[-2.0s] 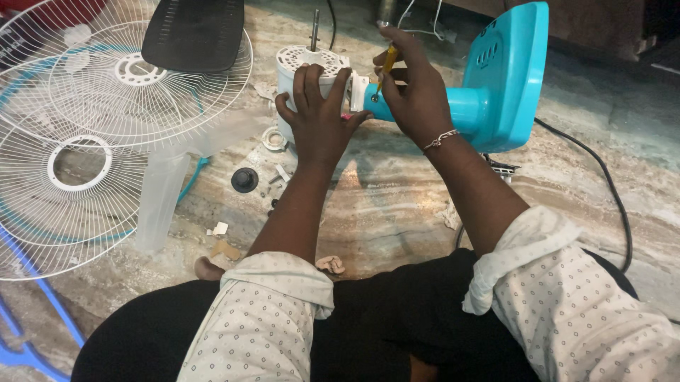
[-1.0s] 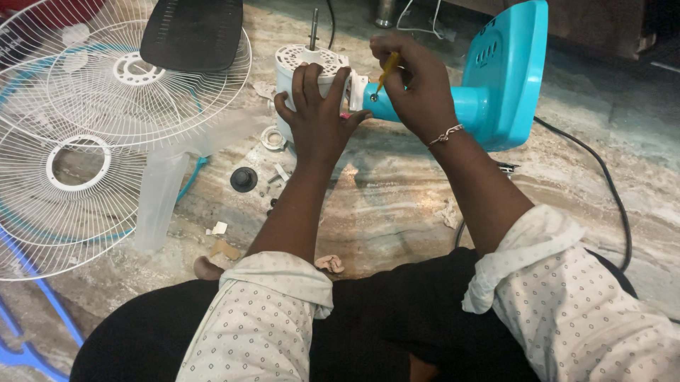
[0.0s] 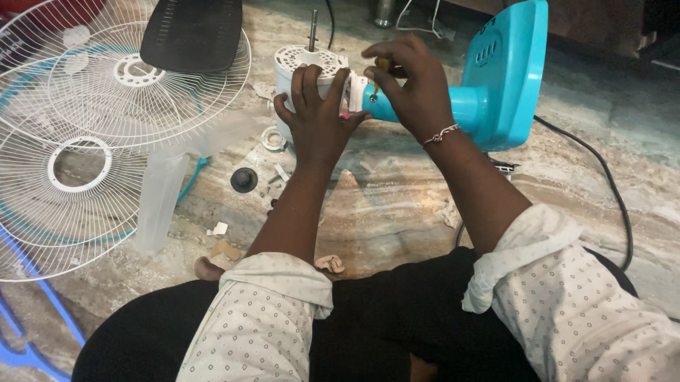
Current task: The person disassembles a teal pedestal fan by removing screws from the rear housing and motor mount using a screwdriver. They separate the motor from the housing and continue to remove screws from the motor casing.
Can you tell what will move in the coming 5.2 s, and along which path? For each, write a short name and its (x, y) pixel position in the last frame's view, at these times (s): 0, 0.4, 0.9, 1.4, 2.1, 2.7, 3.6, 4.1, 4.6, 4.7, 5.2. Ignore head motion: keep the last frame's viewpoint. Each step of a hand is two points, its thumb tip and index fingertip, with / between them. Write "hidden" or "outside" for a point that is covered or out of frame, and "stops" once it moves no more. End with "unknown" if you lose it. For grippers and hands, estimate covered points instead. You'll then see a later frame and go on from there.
yellow-handled screwdriver: (380, 69) (380, 67) (384, 64) (380, 70) (385, 64) (373, 71) (426, 68) (415, 76) stops
left hand: (368, 119)/(343, 72) (368, 119)/(344, 73) (370, 120)/(344, 73) (369, 117)/(344, 72) (369, 118)/(344, 72) (367, 117)/(344, 72) (371, 117)/(346, 71) (369, 115)/(343, 68) (363, 113)/(342, 63) (359, 113)/(343, 59) (354, 105)/(342, 49)
right hand: (370, 75)/(371, 48) (371, 76)/(366, 46) (383, 70)/(382, 29) (384, 73)/(372, 40) (378, 69)/(398, 44) (368, 79)/(364, 58) (406, 73)/(409, 49) (399, 126)/(394, 84) (398, 124)/(393, 84) (398, 125)/(393, 83) (397, 118)/(394, 81)

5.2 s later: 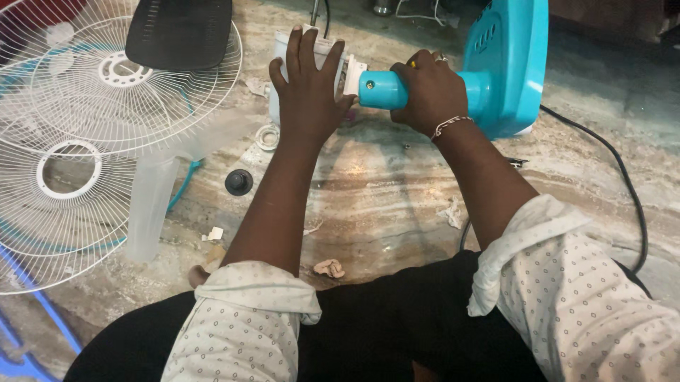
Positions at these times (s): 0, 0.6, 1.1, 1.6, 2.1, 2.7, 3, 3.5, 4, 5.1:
white fan motor housing: (306, 76) (308, 80) (308, 77) (310, 77) (300, 80) (293, 90) (297, 98) (304, 101) (312, 105) (303, 104)
teal fan base with stand: (486, 82) (490, 82) (489, 80) (488, 83) (480, 81) (482, 75) (483, 88) (493, 101) (495, 107) (496, 106)
left hand: (353, 99)/(339, 42) (404, 151)/(411, 144) (388, 158)/(390, 159) (316, 159)/(319, 157) (360, 99)/(362, 86) (327, 103)/(271, 71) (330, 118)/(278, 84) (333, 125)/(286, 89) (340, 132)/(295, 89) (370, 143)/(372, 128)
right hand: (398, 112)/(393, 74) (402, 106)/(397, 74) (401, 106)/(395, 72) (398, 108)/(394, 72) (391, 116)/(385, 76) (389, 111)/(384, 75) (370, 131)/(384, 88) (375, 142)/(373, 103) (379, 154)/(373, 119) (380, 147)/(373, 116)

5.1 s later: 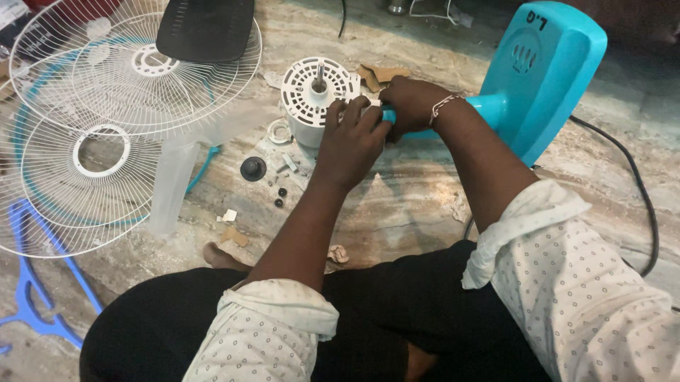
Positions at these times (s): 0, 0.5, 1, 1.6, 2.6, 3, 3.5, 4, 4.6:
left hand: (383, 140)/(385, 125) (379, 135)/(374, 124) (379, 126)/(373, 120) (380, 132)/(374, 115) (381, 135)/(378, 122) (375, 138)/(376, 128) (385, 133)/(377, 127) (386, 132)/(381, 125) (378, 133)/(376, 113)
right hand: (392, 145)/(385, 115) (387, 143)/(380, 111) (383, 142)/(379, 108) (388, 138)/(379, 105) (383, 139)/(377, 105) (384, 142)/(383, 110) (386, 143)/(378, 102) (388, 141)/(380, 111) (384, 133)/(380, 104)

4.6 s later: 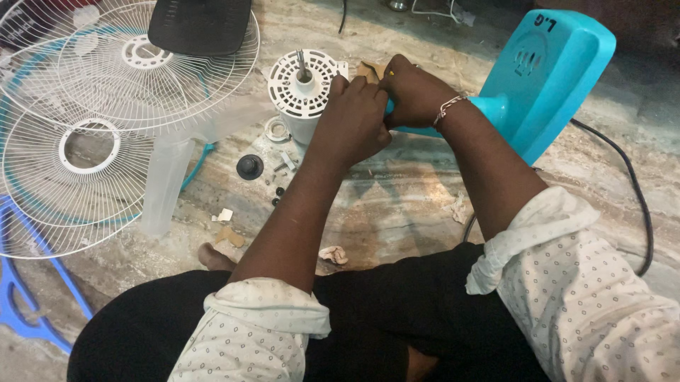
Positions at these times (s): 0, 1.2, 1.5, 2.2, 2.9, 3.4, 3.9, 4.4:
white fan motor housing: (305, 94) (303, 77) (309, 89) (310, 93) (312, 93) (319, 91) (311, 93) (297, 94)
left hand: (379, 129)/(378, 108) (351, 102)/(348, 89) (310, 129)/(308, 118) (278, 158)/(280, 154) (281, 86)/(271, 56) (334, 113)/(299, 55) (325, 112)/(292, 56) (303, 102)/(271, 62)
right hand: (385, 129)/(381, 100) (374, 129)/(373, 91) (374, 129)/(373, 94) (375, 131)/(375, 95) (375, 131)/(375, 93) (379, 132)/(378, 94) (390, 140)/(393, 96) (414, 138)/(405, 99)

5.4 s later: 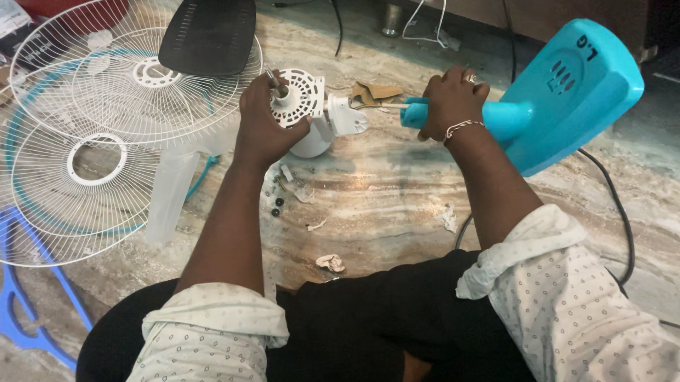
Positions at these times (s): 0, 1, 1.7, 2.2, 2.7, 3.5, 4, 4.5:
yellow-handled screwdriver: hidden hidden (381, 67) (361, 66) (355, 78) (357, 81) (346, 81) (331, 91)
white fan motor housing: (303, 109) (316, 108) (324, 113) (342, 116) stops
teal fan base with stand: (535, 112) (510, 109) (505, 113) stops
left hand: (307, 123)/(280, 80) (324, 126)/(292, 74) (339, 139)/(308, 85) (366, 138)/(327, 86) (365, 134)/(323, 83) (365, 134)/(325, 84) (366, 134)/(324, 79) (365, 133)/(313, 73)
right hand: (420, 140)/(432, 93) (406, 111)/(400, 74) (371, 70)/(375, 28) (348, 70)/(362, 28) (342, 85)/(358, 45) (336, 92)/(359, 56) (330, 92)/(344, 48) (328, 89)/(317, 50)

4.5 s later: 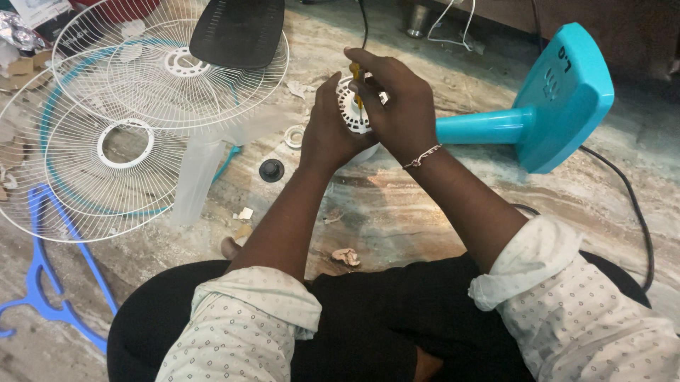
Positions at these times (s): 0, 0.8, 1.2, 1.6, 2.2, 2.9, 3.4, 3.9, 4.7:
right hand: (356, 88)/(349, 48) (365, 82)/(359, 46) (351, 92)/(353, 59) (362, 89)/(345, 52) (361, 92)/(346, 52) (369, 82)/(357, 52) (360, 82)/(362, 59) (362, 85)/(363, 60) (374, 77)/(368, 37)

